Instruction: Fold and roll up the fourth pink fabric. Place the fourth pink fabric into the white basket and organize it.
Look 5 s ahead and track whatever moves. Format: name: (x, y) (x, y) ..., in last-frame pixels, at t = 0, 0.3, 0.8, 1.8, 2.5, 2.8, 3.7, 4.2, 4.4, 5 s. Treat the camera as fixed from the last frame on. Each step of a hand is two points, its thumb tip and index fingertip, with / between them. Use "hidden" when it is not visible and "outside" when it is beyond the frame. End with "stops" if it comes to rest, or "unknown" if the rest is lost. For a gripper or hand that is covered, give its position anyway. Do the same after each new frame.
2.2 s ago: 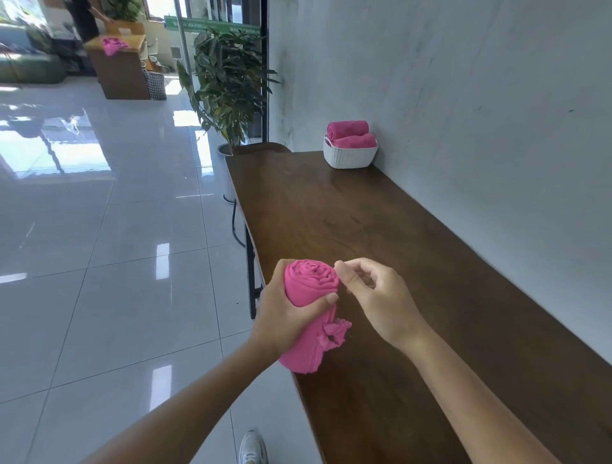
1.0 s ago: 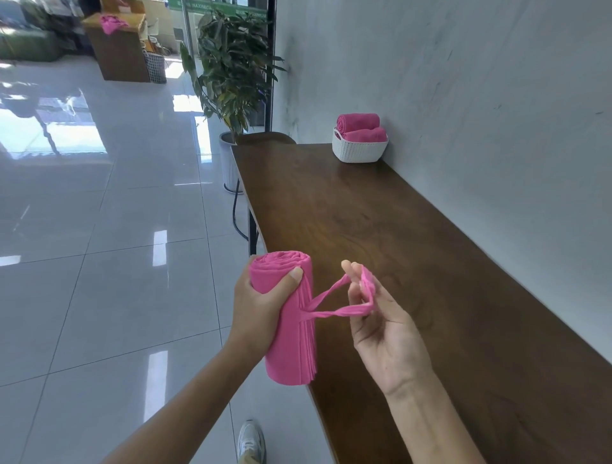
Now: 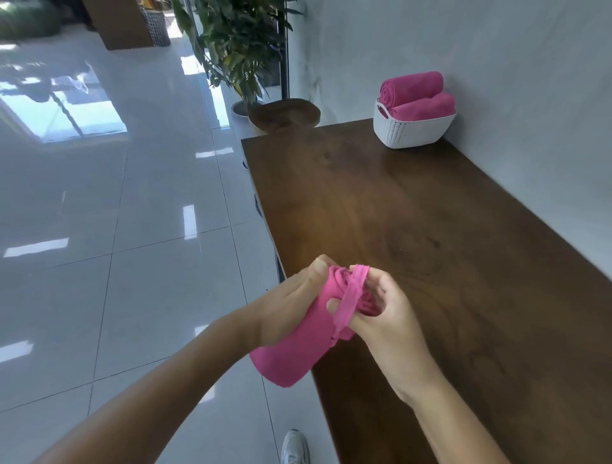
rolled pink fabric: (311, 327) (309, 276) (245, 212) (235, 131) (378, 47) (416, 32) (378, 33) stops
white plastic basket: (413, 128) (413, 128) (413, 128) (413, 128) (413, 128) (413, 128) (413, 128) (391, 139) (380, 143) (321, 175)
left hand: (329, 261)/(344, 290) (312, 269)/(315, 260) (256, 244)/(270, 224) (254, 162)/(264, 157) (393, 85)/(378, 87) (432, 68)/(408, 75) (401, 67)/(399, 81) (391, 78)/(390, 99) (377, 83)/(377, 102) (308, 107)/(313, 122)
right hand: (325, 307)/(343, 270) (340, 258)/(352, 239) (290, 206)/(310, 199) (315, 150)/(317, 156) (380, 174)/(402, 180) (381, 176)/(401, 182) (422, 76)/(430, 96) (413, 68)/(409, 100) (400, 77)/(396, 101) (329, 117)/(340, 140)

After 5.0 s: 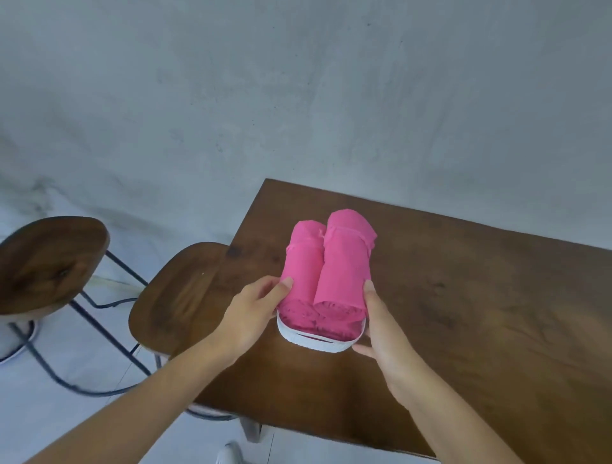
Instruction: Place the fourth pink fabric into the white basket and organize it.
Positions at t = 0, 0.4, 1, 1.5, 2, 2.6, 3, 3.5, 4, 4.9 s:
rolled pink fabric: (344, 265) (344, 265) (380, 313) (437, 363) (442, 386) (425, 420) stops
rolled pink fabric: (301, 272) (301, 272) (301, 272) (309, 292) (271, 276) (260, 317) (248, 318) stops
rolled pink fabric: (338, 328) (338, 328) (338, 328) (338, 328) (338, 328) (356, 331) (353, 330) (416, 324) (410, 342) (417, 335)
rolled pink fabric: hidden hidden hidden (316, 340) (316, 340) (316, 340) (316, 340) (321, 331) (337, 333) (340, 319)
white plastic basket: (322, 320) (332, 369) (334, 350) stops
left hand: (289, 277)/(295, 286) (300, 331)/(299, 332) (286, 346)/(273, 325) (350, 331)/(314, 278) (284, 299)/(264, 246) (271, 328)/(262, 285) (285, 336)/(286, 303) (330, 347)/(316, 317) (351, 362)/(348, 313) (362, 351)/(333, 282)
right hand: (363, 279)/(353, 282) (396, 342)/(394, 319) (340, 373)/(351, 352) (400, 387)/(403, 374) (421, 370)/(418, 343) (337, 345)/(380, 352) (345, 337)/(368, 347) (414, 327)/(424, 345) (414, 351)/(421, 356) (414, 345)/(441, 322)

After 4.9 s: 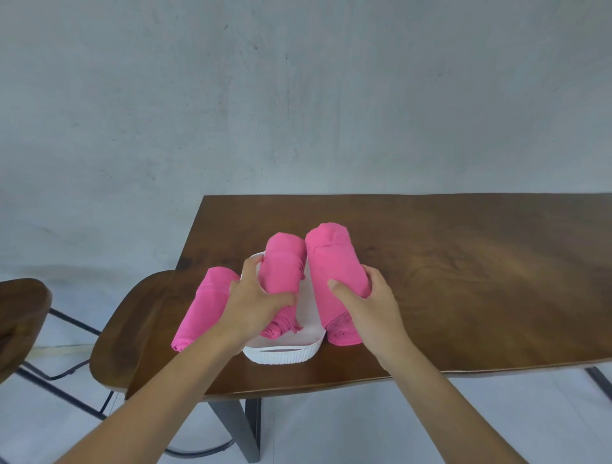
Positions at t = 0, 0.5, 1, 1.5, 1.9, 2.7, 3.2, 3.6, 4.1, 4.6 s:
rolled pink fabric: (344, 334) (344, 334) (344, 334) (344, 334) (344, 334) (344, 334) (344, 334) (342, 299) (353, 297) (362, 296)
rolled pink fabric: (205, 308) (205, 308) (205, 308) (205, 308) (205, 308) (205, 308) (205, 308) (210, 312) (206, 291) (235, 274)
rolled pink fabric: (338, 275) (305, 292) (300, 296) (302, 304) stops
rolled pink fabric: (281, 284) (263, 289) (268, 301) stops
left hand: (298, 298)/(267, 255) (275, 286)/(247, 251) (268, 276)/(255, 268) (271, 286)/(266, 273) (268, 307)/(257, 290) (273, 327)/(281, 291) (244, 289)/(251, 269) (231, 301)/(204, 288) (227, 277)/(206, 275) (260, 260)/(237, 255)
right hand: (332, 279)/(354, 261) (300, 281)/(326, 260) (289, 288)/(313, 264) (293, 291)/(300, 297) (296, 309)/(301, 279) (298, 329)/(294, 280) (343, 286)/(336, 270) (336, 296)/(353, 277) (354, 288)/(366, 262) (356, 287)/(380, 263)

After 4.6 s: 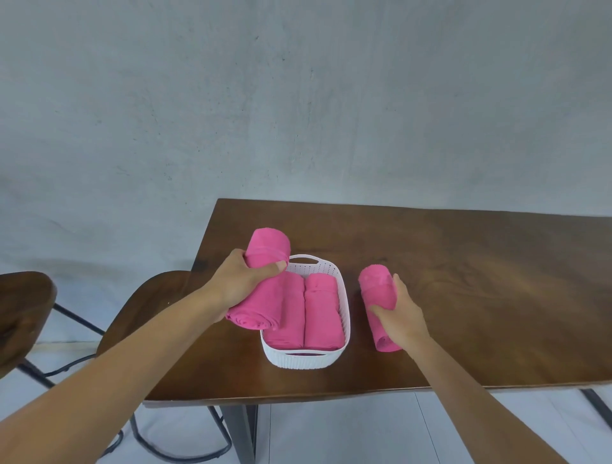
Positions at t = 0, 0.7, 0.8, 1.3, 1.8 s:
rolled pink fabric: (382, 306) (350, 289) (352, 288) (357, 265) (292, 204)
rolled pink fabric: (262, 278) (283, 296) (283, 297) (285, 294) (251, 243)
white plastic basket: (305, 318) (305, 318) (305, 318) (306, 322) (268, 264)
left hand: (287, 265)/(260, 259) (309, 271)/(273, 269) (303, 272)/(269, 267) (300, 270)/(266, 246) (263, 220)/(235, 211)
right hand: (374, 297)/(397, 275) (322, 280)/(340, 260) (319, 283)/(342, 261) (316, 279)/(336, 257) (278, 226)/(297, 216)

